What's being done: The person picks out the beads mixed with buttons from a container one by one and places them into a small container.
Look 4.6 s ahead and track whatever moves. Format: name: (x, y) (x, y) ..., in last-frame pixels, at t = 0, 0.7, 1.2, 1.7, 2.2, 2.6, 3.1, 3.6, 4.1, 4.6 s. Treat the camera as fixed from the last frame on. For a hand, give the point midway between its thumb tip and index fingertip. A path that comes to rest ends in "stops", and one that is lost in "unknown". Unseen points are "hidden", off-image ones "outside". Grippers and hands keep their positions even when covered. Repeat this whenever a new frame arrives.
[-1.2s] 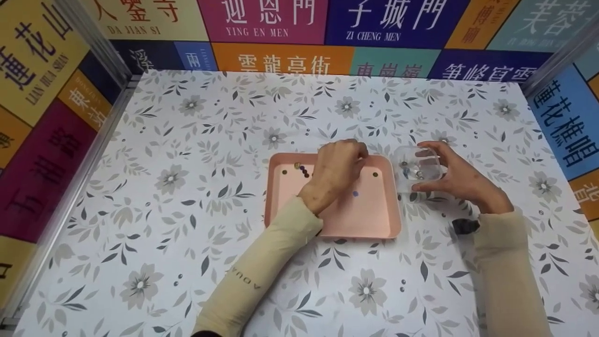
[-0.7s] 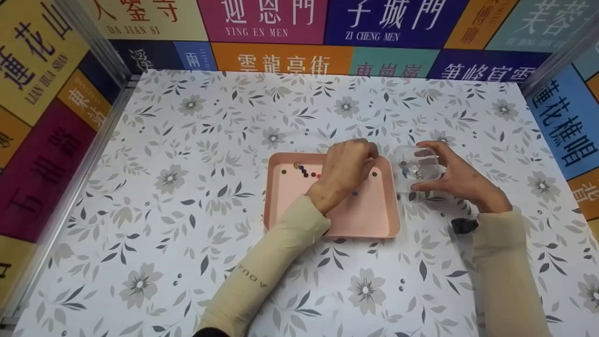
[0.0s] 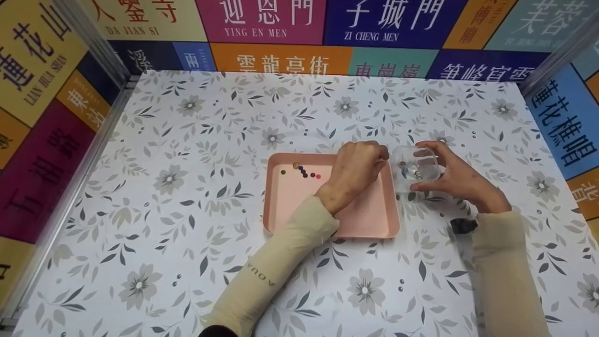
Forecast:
left hand: (389, 155) (402, 157) (410, 157) (409, 159) (389, 153) (368, 152) (333, 152) (315, 153) (311, 160) (307, 159)

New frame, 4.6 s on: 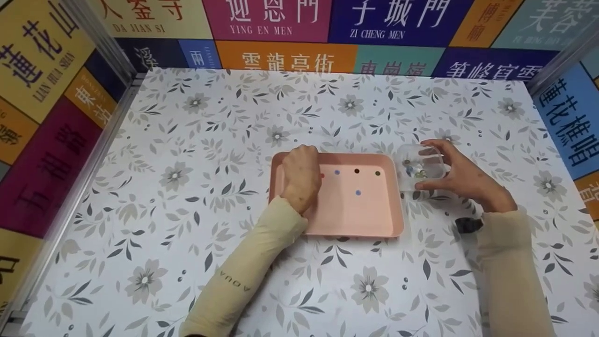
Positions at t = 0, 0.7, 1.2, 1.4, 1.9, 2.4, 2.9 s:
left hand: (312, 157) (330, 152) (357, 149) (370, 147) (387, 150) (403, 156) (414, 159)

